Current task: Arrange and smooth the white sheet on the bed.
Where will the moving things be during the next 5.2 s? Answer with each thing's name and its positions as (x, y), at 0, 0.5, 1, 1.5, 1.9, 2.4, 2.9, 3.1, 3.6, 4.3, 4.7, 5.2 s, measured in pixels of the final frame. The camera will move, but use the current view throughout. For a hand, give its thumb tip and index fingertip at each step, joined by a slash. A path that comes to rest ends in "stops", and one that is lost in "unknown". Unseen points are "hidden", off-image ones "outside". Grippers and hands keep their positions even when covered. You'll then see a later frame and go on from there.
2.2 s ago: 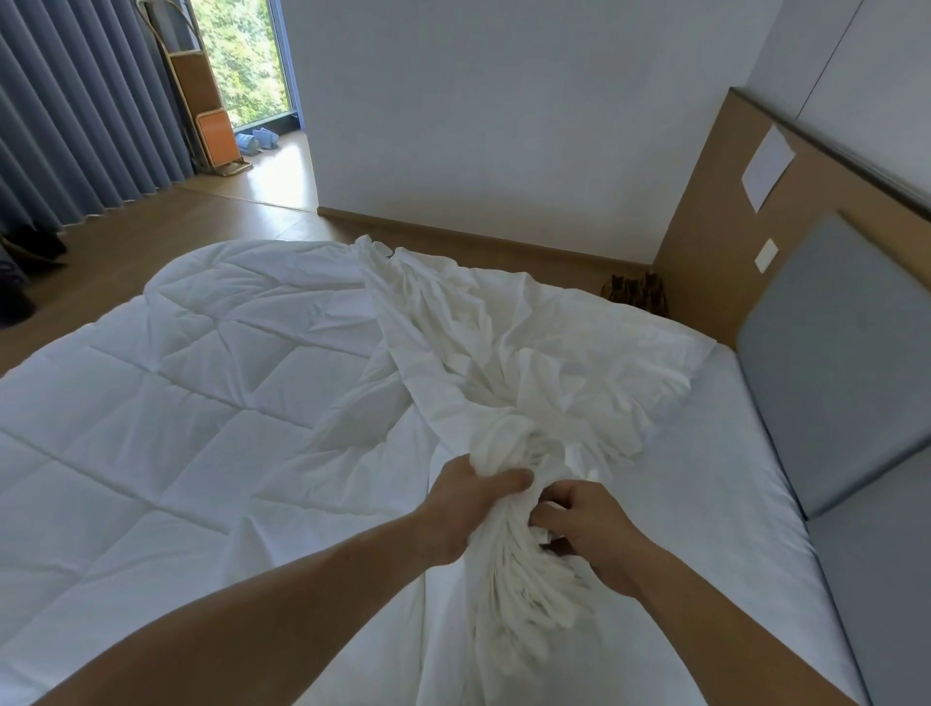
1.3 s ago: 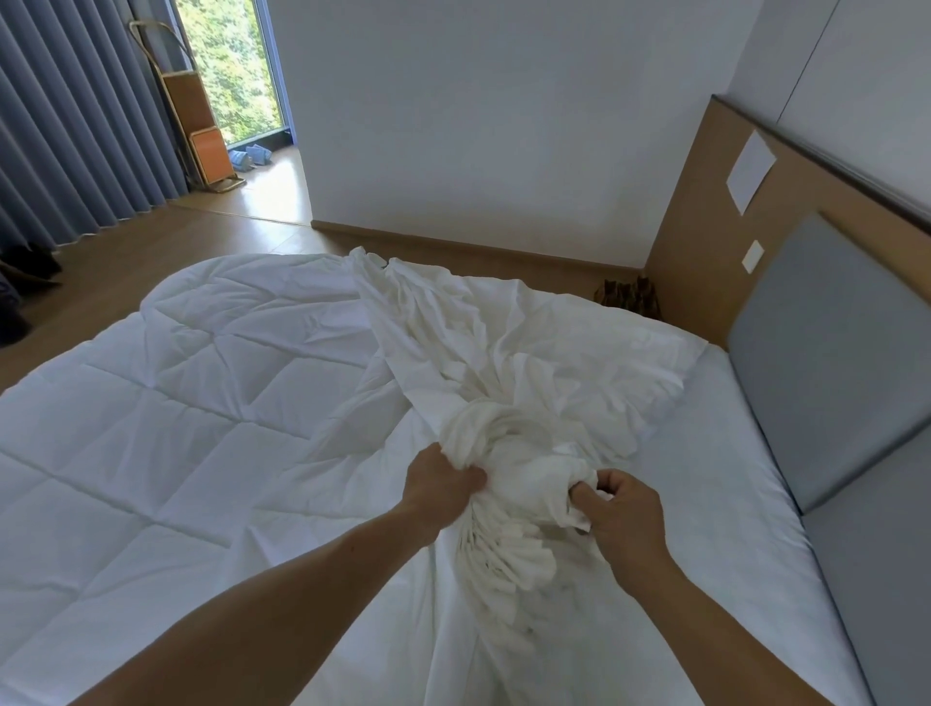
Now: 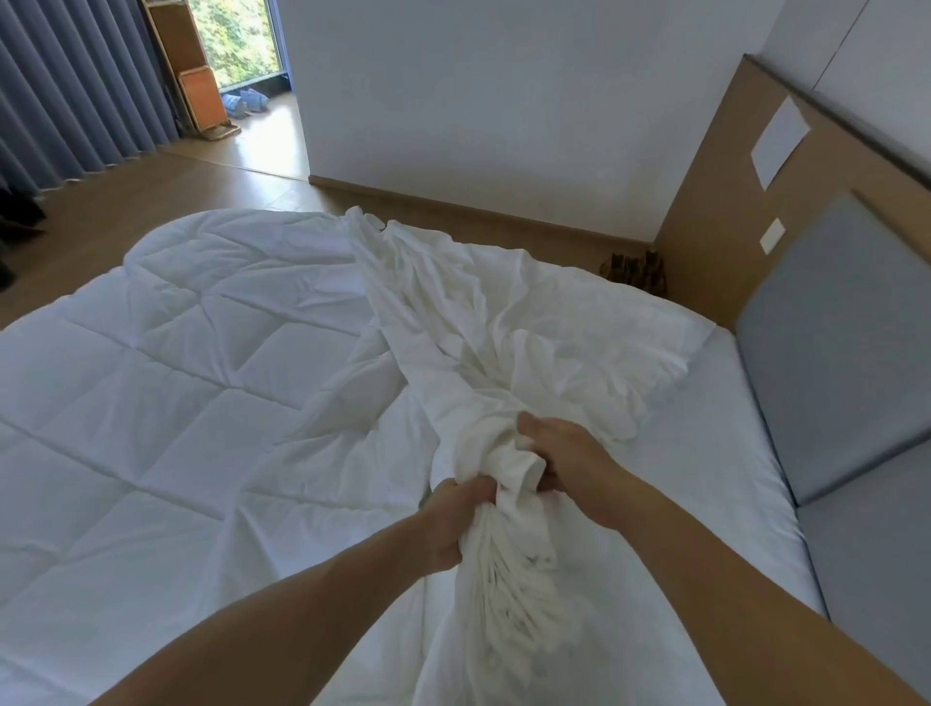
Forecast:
white sheet: (502, 390) (513, 382) (513, 384) (514, 386) (517, 389) (518, 391) (526, 384) (528, 387) (521, 380) stops
left hand: (508, 494)/(505, 492) (480, 438)/(496, 439) (495, 432)/(496, 431) (503, 435)/(509, 429) (504, 440)/(519, 435) (496, 469)/(492, 451) (544, 467)/(526, 464) (555, 467)/(557, 477) (525, 449)/(539, 458) (500, 467)/(523, 471) (501, 481)/(522, 488) (516, 463)/(533, 471)
right hand: (512, 424)/(507, 444) (541, 462)/(546, 462) (557, 458)/(555, 454) (555, 481)/(552, 510) (529, 469)/(542, 467) (604, 436)/(612, 440) (573, 427)/(558, 414) (547, 419)/(534, 416) (550, 446)/(555, 449) (563, 415)/(569, 388) (545, 388)/(539, 395) (605, 392)/(606, 395)

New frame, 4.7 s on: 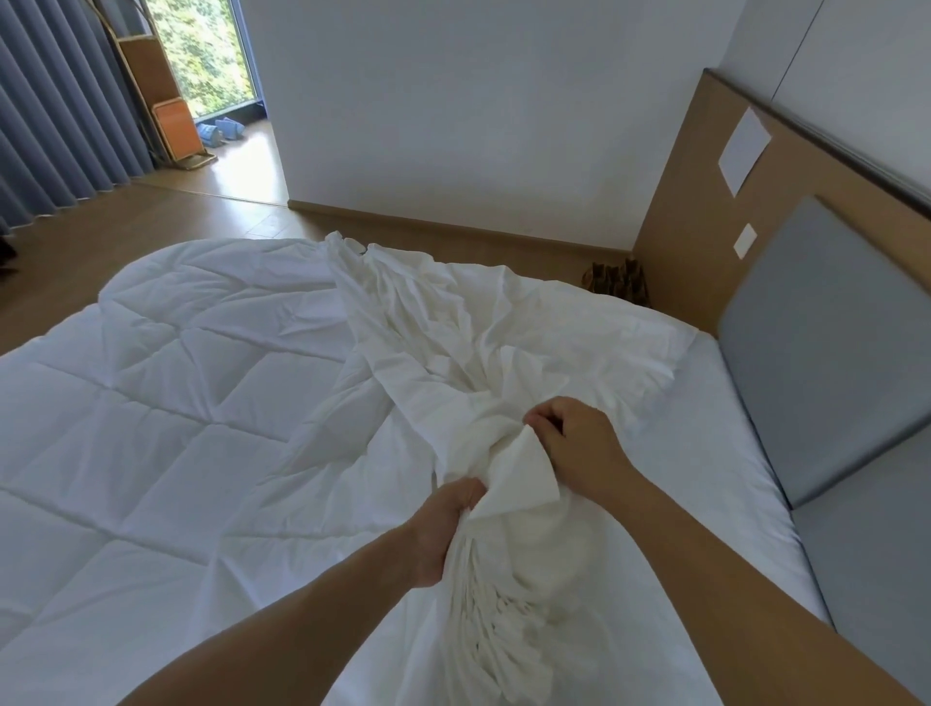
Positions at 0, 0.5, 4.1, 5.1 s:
white sheet: (498, 408) (501, 404) (528, 465) (604, 526)
left hand: (491, 514)/(513, 519) (506, 493)/(524, 498) (421, 532)/(417, 533) outside/(767, 678)
right hand: (531, 414)/(525, 421) (591, 417)/(591, 419) (783, 514)/(791, 515) outside

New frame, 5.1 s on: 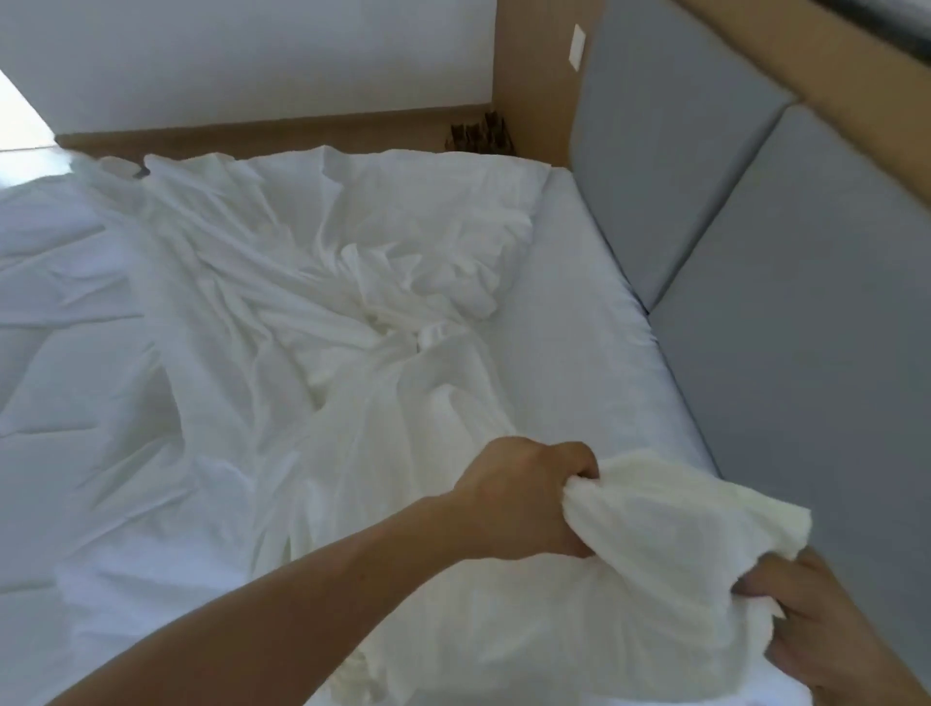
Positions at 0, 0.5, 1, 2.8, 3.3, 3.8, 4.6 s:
white sheet: (393, 393) (420, 401) (506, 405) hidden hidden hidden (403, 403)
left hand: (588, 537)/(579, 477) (604, 545)/(595, 508) (663, 544)/(650, 530) unknown
right hand: (697, 555)/(692, 557) (692, 610)/(683, 589) (768, 678)/(739, 638) unknown

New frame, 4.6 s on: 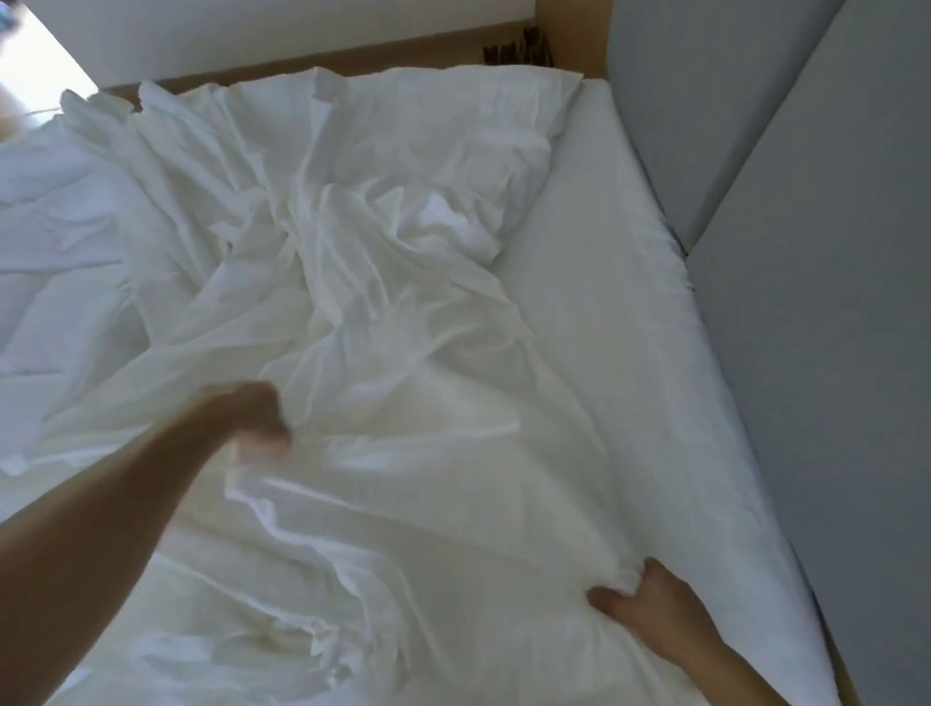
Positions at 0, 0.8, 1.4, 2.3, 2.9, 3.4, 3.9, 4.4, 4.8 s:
white sheet: (342, 357) (294, 334) (291, 349) (280, 357) (340, 354) (387, 354) (368, 386) (341, 422) (321, 438)
left hand: (279, 441)/(251, 438) (168, 424)/(177, 442) (322, 426)/(288, 406) (352, 466)/(353, 398) (479, 491)/(477, 436) (482, 484)/(468, 435) (366, 588)/(310, 519) (166, 632)/(184, 597) (264, 682)/(249, 613)
right hand: (580, 588)/(626, 572) (357, 430)/(359, 414) (258, 616)/(276, 600) (530, 421)/(550, 421) (607, 504)/(629, 516) (698, 484)/(724, 498) (512, 606)/(528, 510) (483, 605)/(496, 513) (442, 675)/(446, 559)

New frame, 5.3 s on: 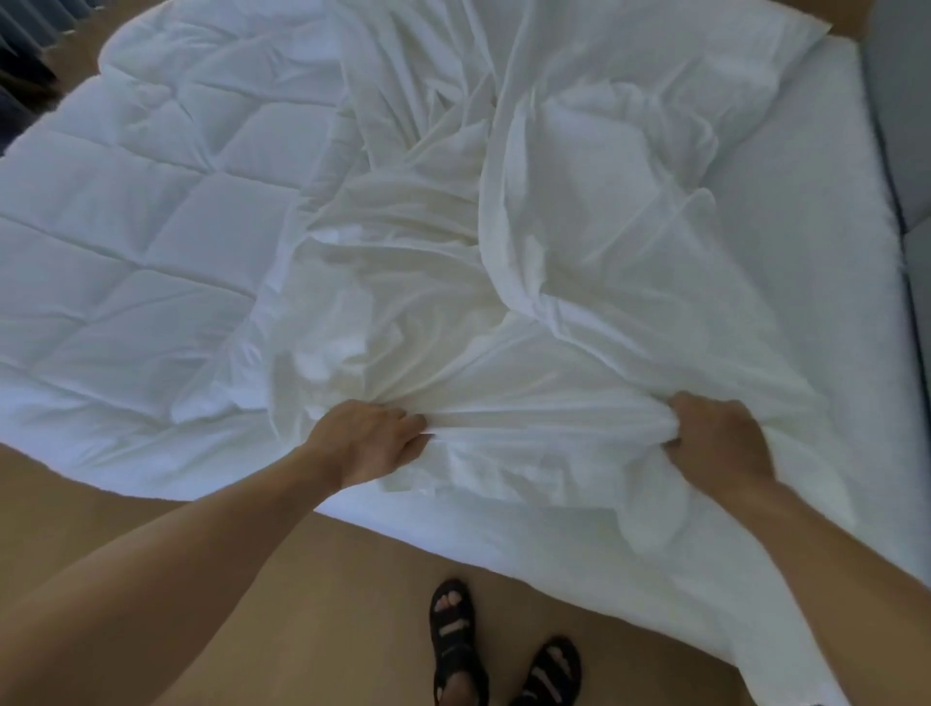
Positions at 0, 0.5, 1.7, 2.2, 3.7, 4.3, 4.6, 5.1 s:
white sheet: (538, 269) (550, 268) (520, 263) (534, 259) (478, 230) (405, 200) (421, 219) (460, 218)
left hand: (427, 431)/(407, 436) (392, 481)/(347, 427) (441, 430)/(440, 435) (485, 441)/(495, 423) (382, 364)/(401, 371) (82, 342)/(89, 381) (246, 305)/(198, 292) (197, 287)/(177, 278)
right hand: (681, 455)/(682, 430) (604, 512)/(612, 431) (560, 428)/(550, 357) (573, 390)/(579, 392) (549, 384)/(538, 369) (593, 330)/(591, 327) (550, 367)/(549, 356) (517, 394)/(527, 377)

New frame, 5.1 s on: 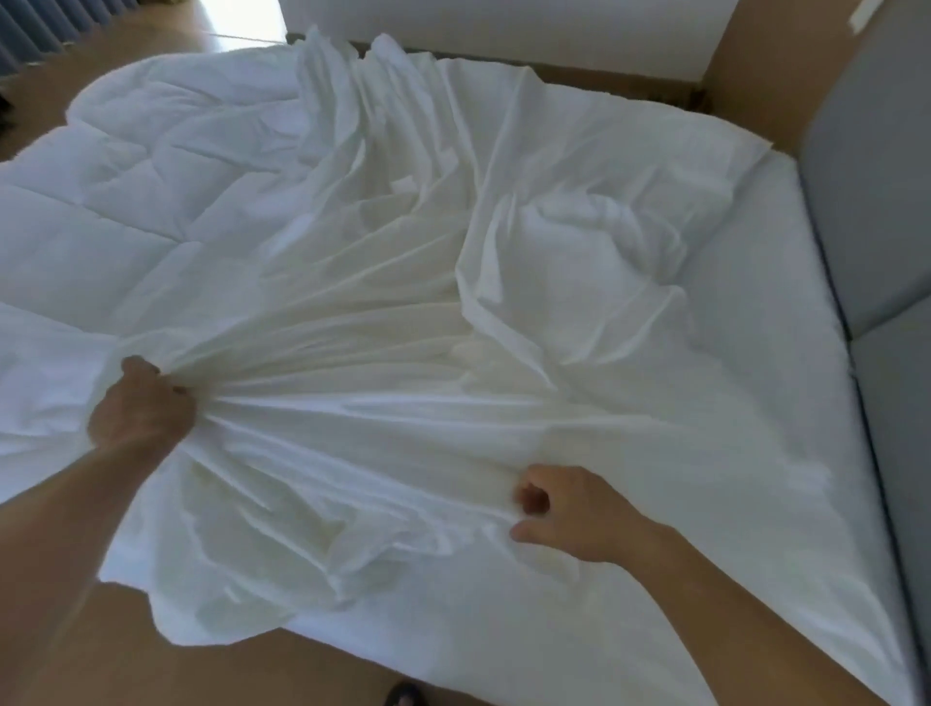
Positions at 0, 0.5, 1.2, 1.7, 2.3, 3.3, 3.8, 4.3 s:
white sheet: (458, 335) (513, 324) (526, 311) (551, 309) (603, 313) (678, 383) (585, 408) (508, 400)
left hand: (172, 396)/(149, 385) (592, 459)/(597, 398) (527, 474)/(497, 466) (594, 498)/(576, 446) (725, 407)/(690, 385) (915, 598)/(915, 532) (672, 621)/(696, 554) (381, 502)/(366, 440)
right hand: (517, 527)/(527, 509) (685, 465)/(678, 454) (710, 439)/(734, 416) (749, 466)/(741, 448) (808, 547)/(822, 555) outside (796, 677)/(836, 627) (500, 569)/(527, 495)

